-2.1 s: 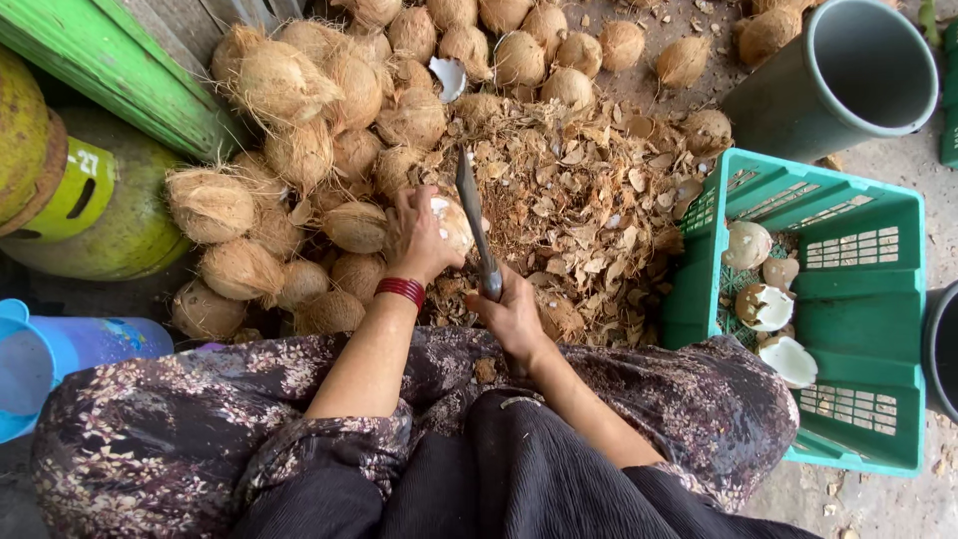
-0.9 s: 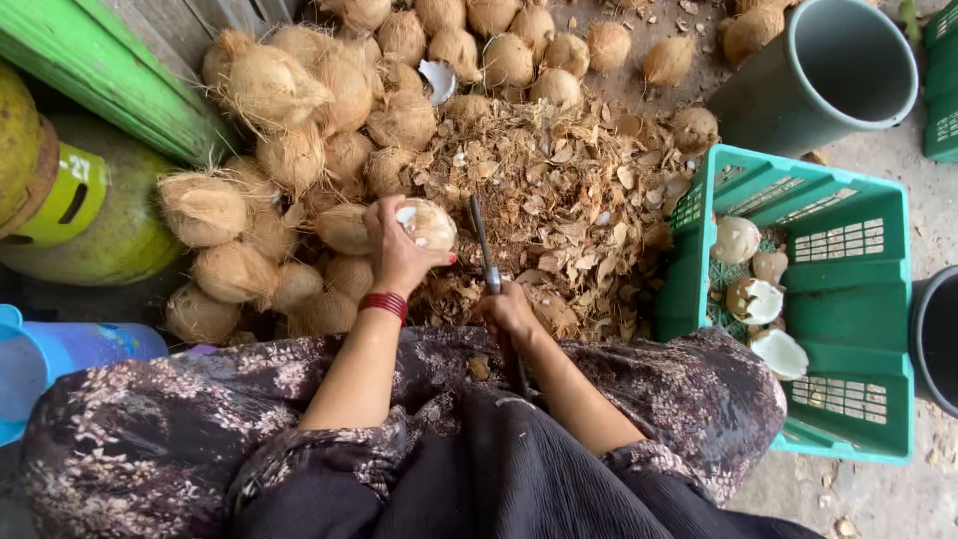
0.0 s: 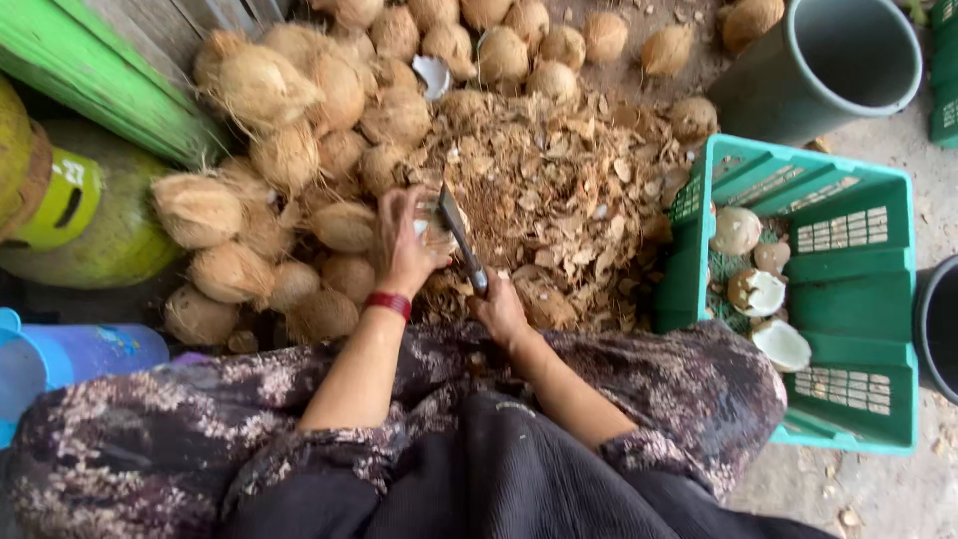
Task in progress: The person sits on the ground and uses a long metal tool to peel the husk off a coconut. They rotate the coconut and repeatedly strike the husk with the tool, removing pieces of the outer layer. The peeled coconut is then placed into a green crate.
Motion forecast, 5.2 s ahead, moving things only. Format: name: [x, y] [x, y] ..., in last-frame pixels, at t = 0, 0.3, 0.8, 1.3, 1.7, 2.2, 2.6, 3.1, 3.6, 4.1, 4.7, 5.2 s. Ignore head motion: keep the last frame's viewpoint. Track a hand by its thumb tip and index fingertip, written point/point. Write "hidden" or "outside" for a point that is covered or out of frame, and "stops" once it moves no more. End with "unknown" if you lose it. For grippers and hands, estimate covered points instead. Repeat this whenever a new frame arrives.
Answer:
machete with wooden handle: [472, 266] [475, 267] [493, 267] [485, 265] [483, 267] [481, 261] [487, 268] [491, 226] [486, 236] [488, 241] [490, 231] [477, 241]
left hand: [444, 260]/[422, 201] [425, 205]/[407, 196] [447, 253]/[426, 192] [461, 255]/[430, 181] [450, 267]/[433, 199] [450, 266]/[426, 199] [453, 261]/[418, 194] [453, 263]/[431, 195] [453, 263]/[430, 196] [454, 259]/[430, 193] [454, 267]/[430, 200] [454, 254]/[426, 192]
right hand: [478, 308]/[477, 286] [467, 313]/[471, 299] [481, 308]/[489, 296] [480, 308]/[482, 303] [460, 306]/[468, 298] [461, 300]/[464, 279] [477, 314]/[481, 309] [477, 289]/[491, 290] [474, 292]/[485, 292] [485, 299]/[486, 287] [472, 299]/[488, 299] [479, 295]/[478, 285]

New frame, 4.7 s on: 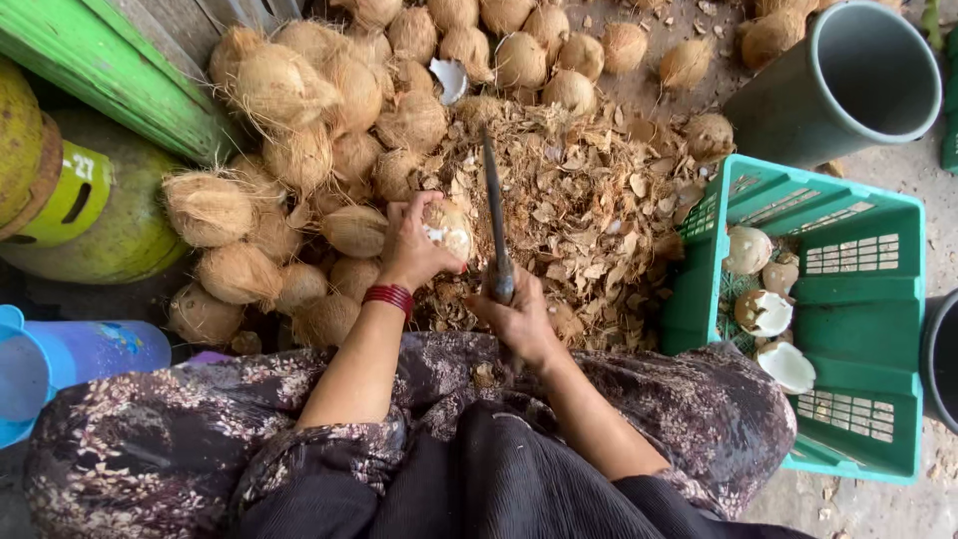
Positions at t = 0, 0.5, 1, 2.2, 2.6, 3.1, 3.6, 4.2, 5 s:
partly shelled coconut: [440, 232] [440, 228] [433, 232] [431, 237] [419, 234] [426, 237] [429, 236] [444, 237] [435, 241]
machete with wooden handle: [498, 240] [484, 250] [493, 272] [480, 276] [477, 235] [498, 269] [485, 272] [509, 266] [487, 260]
left hand: [458, 273]/[437, 203] [458, 260]/[433, 195] [460, 267]/[424, 198] [445, 265]/[437, 209] [446, 258]/[404, 208] [438, 268]/[410, 195] [450, 280]/[434, 195] [463, 279]/[447, 205] [449, 279]/[438, 211]
right hand: [476, 308]/[492, 309] [484, 306]/[484, 295] [479, 320]/[485, 316] [459, 314]/[466, 304] [464, 302]/[473, 292] [483, 318]/[487, 317] [478, 325]/[485, 316] [495, 309]/[500, 302] [482, 316]/[488, 307]

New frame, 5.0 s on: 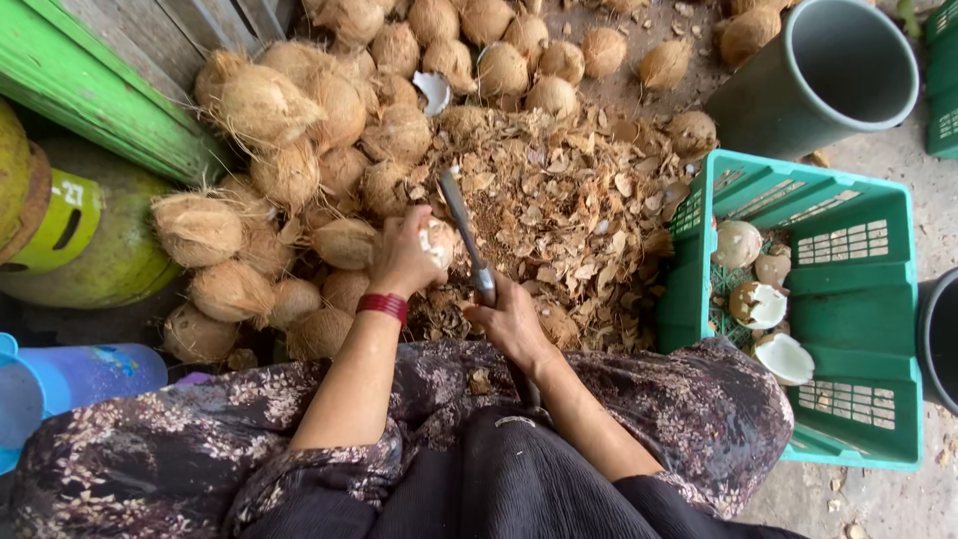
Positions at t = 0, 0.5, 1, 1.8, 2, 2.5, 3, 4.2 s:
partly shelled coconut: [427, 246] [438, 241] [427, 238] [431, 244] [435, 238] [435, 222] [420, 236] [428, 236]
left hand: [442, 283]/[428, 216] [458, 277]/[435, 206] [453, 271]/[424, 199] [457, 268]/[412, 209] [457, 261]/[415, 208] [451, 255]/[425, 192] [445, 272]/[422, 211] [444, 270]/[424, 209]
right hand: [476, 317]/[481, 308] [476, 316]/[477, 301] [481, 320]/[484, 312] [472, 310]/[479, 306] [465, 301]/[477, 299] [468, 310]/[470, 302] [483, 314]/[491, 310] [466, 310]/[475, 305]

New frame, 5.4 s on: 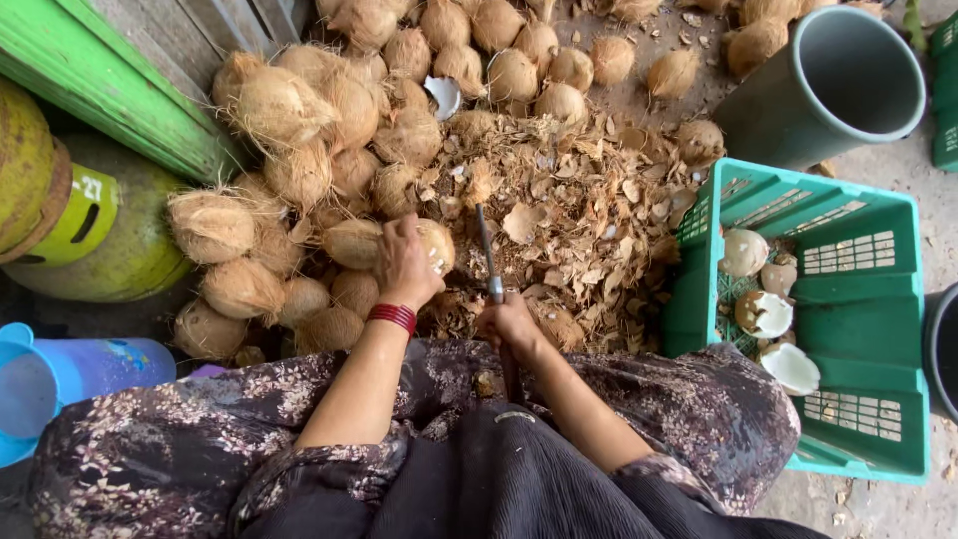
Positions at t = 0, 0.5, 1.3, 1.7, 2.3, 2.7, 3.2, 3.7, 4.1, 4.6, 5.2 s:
partly shelled coconut: [425, 249] [435, 241] [443, 247] [436, 246] [428, 253] [440, 250] [442, 241] [445, 246] [450, 239] [437, 245] [445, 251]
machete with wooden handle: [493, 275] [495, 281] [501, 284] [483, 278] [485, 283] [490, 288] [493, 282] [488, 280] [501, 274] [470, 281] [512, 268]
left hand: [444, 280]/[414, 215] [454, 280]/[423, 210] [467, 283]/[438, 218] [450, 276]/[427, 225] [443, 282]/[417, 224] [463, 284]/[436, 213] [466, 279]/[438, 209] [473, 268]/[445, 216] [475, 268]/[447, 209] [466, 262]/[418, 209] [460, 283]/[435, 218]

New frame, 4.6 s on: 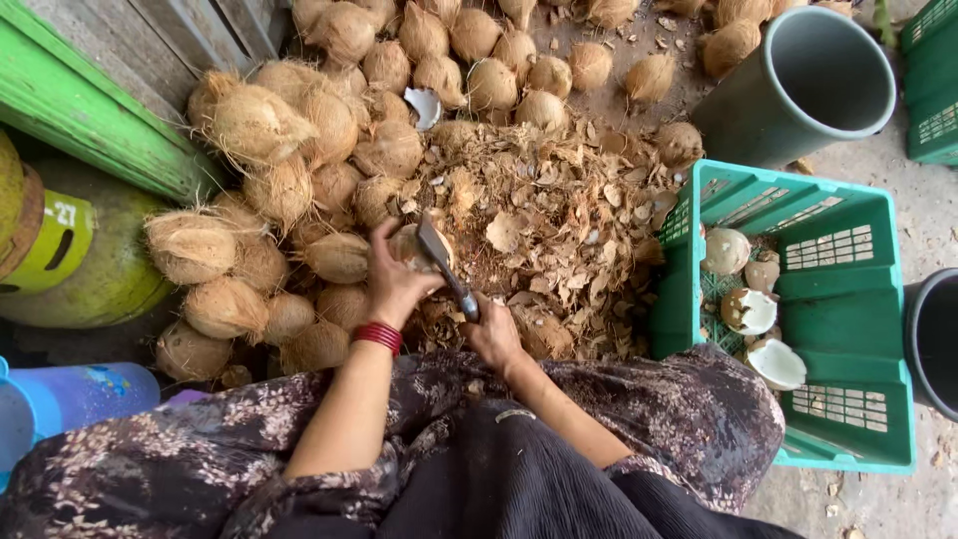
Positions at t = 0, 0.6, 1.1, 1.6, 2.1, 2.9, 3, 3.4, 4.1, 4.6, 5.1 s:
machete with wooden handle: [457, 287] [497, 274] [504, 248] [485, 269] [483, 279] [472, 285] [481, 281] [471, 294] [464, 290] [463, 288] [484, 282]
left hand: [450, 270]/[400, 217] [445, 290]/[417, 226] [443, 279]/[421, 226] [436, 284]/[422, 225] [439, 282]/[412, 217] [454, 278]/[416, 219] [453, 282]/[416, 220] [462, 280]/[414, 222] [444, 290]/[417, 228] [450, 296]/[423, 232] [446, 285]/[420, 209]
right hand: [475, 321]/[467, 303] [469, 319]/[476, 312] [478, 313]/[489, 312] [476, 323]/[480, 308] [475, 328]/[477, 324] [460, 325]/[466, 320] [468, 327]/[473, 320] [460, 329]/[466, 322] [465, 339]/[471, 329] [457, 339]/[462, 330] [478, 332]/[484, 322]

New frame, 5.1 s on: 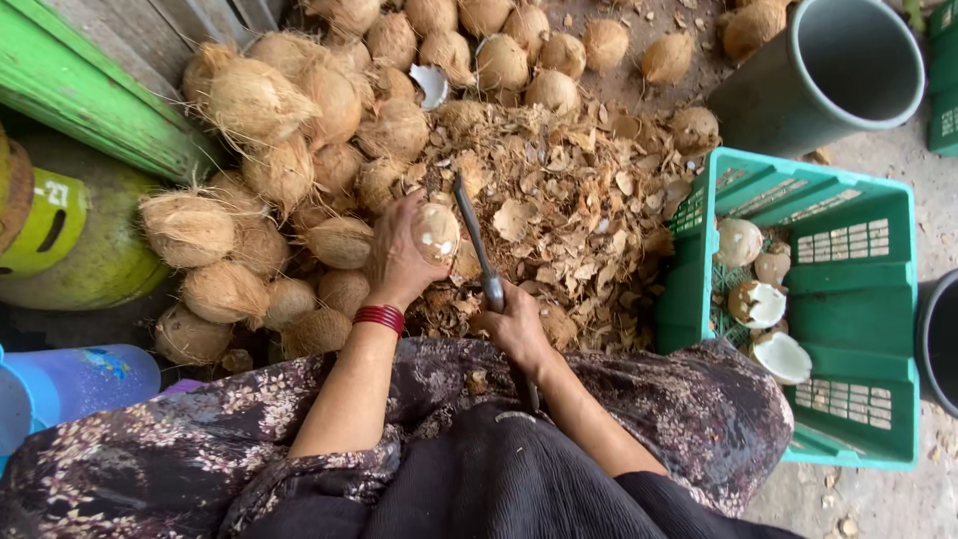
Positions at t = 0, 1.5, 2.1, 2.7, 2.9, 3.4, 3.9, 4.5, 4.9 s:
partly shelled coconut: [430, 235] [425, 240] [419, 240] [132, 218] outside outside outside outside [369, 223]
machete with wooden handle: [486, 269] [482, 265] [461, 278] [504, 259] [490, 259] [434, 270] [420, 287] [471, 286] [461, 301]
left hand: [446, 271]/[421, 192] [433, 277]/[419, 207] [447, 273]/[412, 215] [133, 214]/[64, 185] outside outside outside outside [338, 203]/[372, 191]
right hand: [478, 320]/[485, 310] [473, 316]/[481, 310] [464, 328]/[471, 319] [484, 291]/[489, 284] [474, 290]/[477, 287] [433, 312]/[435, 310] [422, 333]/[425, 330] [453, 313]/[463, 309] [468, 339]/[467, 340]

